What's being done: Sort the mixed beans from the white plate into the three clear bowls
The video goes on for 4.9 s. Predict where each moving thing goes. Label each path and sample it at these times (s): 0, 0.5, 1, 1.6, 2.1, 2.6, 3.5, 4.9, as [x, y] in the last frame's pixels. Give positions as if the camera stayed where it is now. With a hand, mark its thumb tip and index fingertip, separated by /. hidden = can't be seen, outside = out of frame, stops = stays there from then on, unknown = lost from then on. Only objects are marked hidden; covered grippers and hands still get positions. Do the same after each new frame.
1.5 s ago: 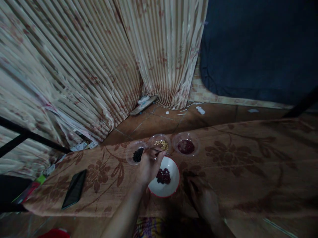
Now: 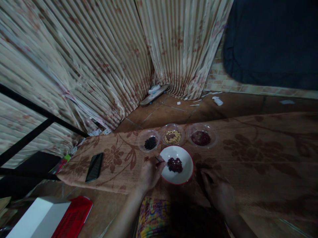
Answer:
metal tweezers: [160, 163] [161, 163] [161, 161] [135, 138] [156, 160] [161, 165] [160, 163] [155, 156]
left hand: [165, 163]/[167, 163] [165, 163]/[166, 163] [165, 161]/[167, 162] [142, 137]/[142, 140] [158, 161]/[159, 162] [166, 164]/[167, 166] [165, 163]/[166, 165] [157, 155]/[158, 157]

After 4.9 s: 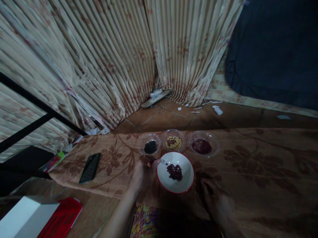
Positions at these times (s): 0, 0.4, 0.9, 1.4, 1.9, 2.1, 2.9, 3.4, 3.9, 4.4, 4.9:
metal tweezers: [156, 161] [136, 144] [161, 167] [163, 168] [163, 169] [163, 170] [164, 168] [144, 149] [136, 142] [164, 169] [164, 169]
left hand: [158, 160]/[158, 162] [142, 143]/[142, 146] [166, 169]/[167, 170] [169, 172]/[170, 172] [170, 172]/[170, 174] [169, 172]/[171, 173] [169, 170]/[170, 170] [151, 150]/[151, 153] [141, 143]/[143, 145] [169, 171]/[171, 171] [170, 171]/[170, 173]

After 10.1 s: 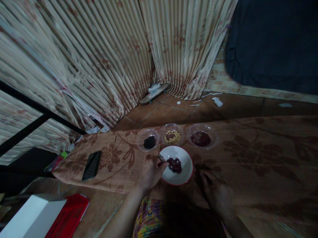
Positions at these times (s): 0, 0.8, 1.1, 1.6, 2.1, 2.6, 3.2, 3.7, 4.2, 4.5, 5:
metal tweezers: [162, 163] [136, 138] [161, 160] [164, 166] [165, 164] [164, 163] [135, 140] [165, 167] stops
left hand: [167, 163]/[168, 165] [140, 138]/[141, 140] [165, 161]/[166, 160] [170, 167]/[172, 168] [171, 167]/[172, 168] [169, 164]/[170, 165] [138, 139]/[140, 141] [171, 168]/[171, 168] stops

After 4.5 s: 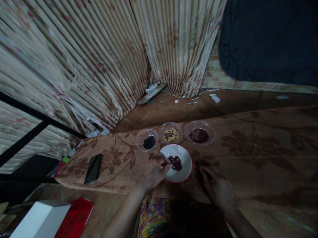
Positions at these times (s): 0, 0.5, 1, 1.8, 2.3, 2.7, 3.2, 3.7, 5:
metal tweezers: [166, 163] [166, 163] [158, 157] [147, 161] [194, 197] [194, 182] [194, 166] [191, 165] [215, 142]
left hand: [171, 165]/[172, 166] [172, 165]/[173, 166] [163, 157]/[164, 158] [152, 157]/[156, 159] [190, 203]/[190, 202] [179, 211]/[185, 216] [142, 168]/[146, 165] [147, 168]/[150, 169] [146, 168]/[150, 169]

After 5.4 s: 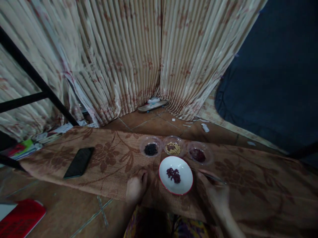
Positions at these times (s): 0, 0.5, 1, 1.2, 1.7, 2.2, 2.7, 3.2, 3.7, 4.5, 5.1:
metal tweezers: [212, 177] [193, 177] [191, 176] [191, 176] [191, 177] [214, 165] [220, 165] [196, 171] [194, 175] [188, 174] [188, 174]
right hand: [199, 172]/[199, 171] [191, 177]/[190, 175] [189, 177]/[188, 175] [188, 178]/[186, 176] [187, 178]/[185, 176] [206, 164]/[206, 163] [211, 162]/[212, 163] [196, 172]/[198, 170] [193, 175]/[194, 175] [187, 175]/[187, 175] [185, 175]/[184, 174]

